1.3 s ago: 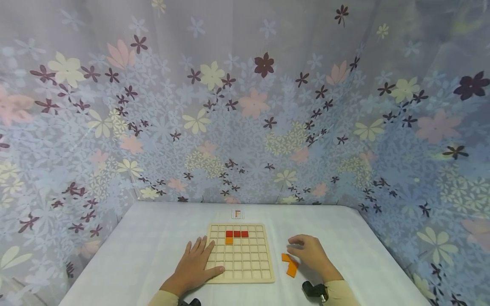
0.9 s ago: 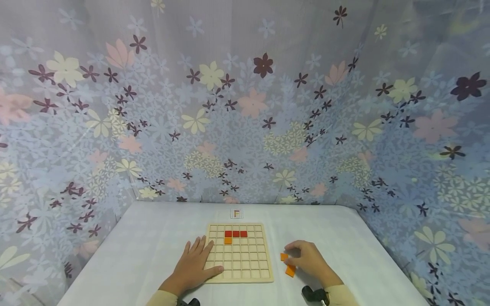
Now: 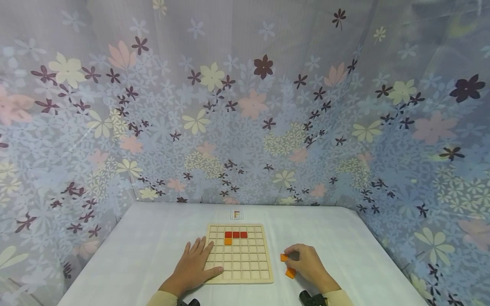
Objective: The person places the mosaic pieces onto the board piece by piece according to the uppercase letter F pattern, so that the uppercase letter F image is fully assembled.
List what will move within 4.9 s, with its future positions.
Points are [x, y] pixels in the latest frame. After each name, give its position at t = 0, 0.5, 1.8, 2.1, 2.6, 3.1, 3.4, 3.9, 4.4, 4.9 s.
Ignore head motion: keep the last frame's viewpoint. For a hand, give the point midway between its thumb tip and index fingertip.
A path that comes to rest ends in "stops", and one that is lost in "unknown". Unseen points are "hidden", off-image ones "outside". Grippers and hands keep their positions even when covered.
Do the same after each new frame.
orange square tile: [284, 258] [283, 256] [260, 245] [253, 244] [245, 243] [234, 243] [228, 248] stops
right hand: [290, 256] [289, 254] [265, 243] [259, 242] [252, 240] [242, 242] [235, 246] [234, 246] [239, 246] [271, 247]

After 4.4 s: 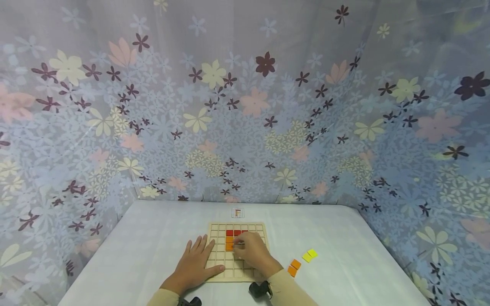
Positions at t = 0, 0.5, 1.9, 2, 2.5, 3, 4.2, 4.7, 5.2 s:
orange square tile: [296, 263] hidden [295, 265] [295, 265] [294, 264] [295, 265] [278, 248] [256, 243] [240, 245]
right hand: [240, 245] [272, 245] [299, 265] [298, 265] [299, 264] [302, 265] [284, 247] [263, 242] [247, 243]

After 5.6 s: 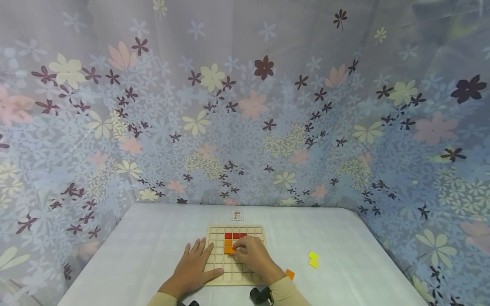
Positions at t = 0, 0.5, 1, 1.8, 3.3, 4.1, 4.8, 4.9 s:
orange square tile: [290, 275] [290, 275] [290, 275] [290, 275] [290, 274] [285, 273] [265, 264] [261, 260]
right hand: [240, 249] [235, 256] [235, 256] [273, 246] [296, 273] [290, 273] [271, 262] [268, 259]

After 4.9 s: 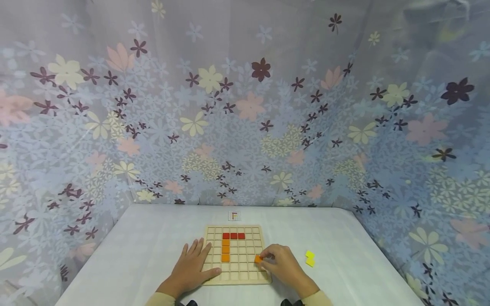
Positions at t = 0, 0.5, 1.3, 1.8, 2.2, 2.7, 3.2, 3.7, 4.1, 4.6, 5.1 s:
orange square tile: [258, 259] [240, 253] [227, 263] stops
right hand: [265, 258] [247, 253] [234, 261] [232, 264] [232, 264] [255, 248] [294, 244] [318, 257] [317, 262] [317, 262] [308, 261]

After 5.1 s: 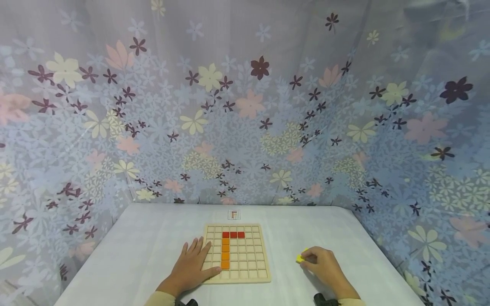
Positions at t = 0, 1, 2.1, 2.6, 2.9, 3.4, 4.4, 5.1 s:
yellow square tile: [300, 259] [249, 248] [234, 248] stops
yellow square tile: [309, 252] [309, 252] [309, 252] [309, 252] [309, 252] [308, 252] [289, 250] [248, 248]
right hand: [307, 259] [257, 247] [244, 246] [288, 241] [308, 245] [310, 249] [292, 248] [254, 245]

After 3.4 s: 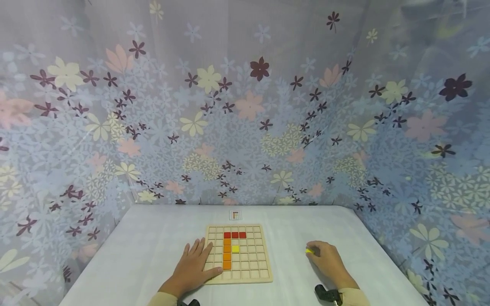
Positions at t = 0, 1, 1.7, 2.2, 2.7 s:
yellow square tile: [309, 252] [290, 250] [250, 248] [241, 249] hidden
right hand: [312, 249] [293, 248] [255, 246] [247, 247] unknown

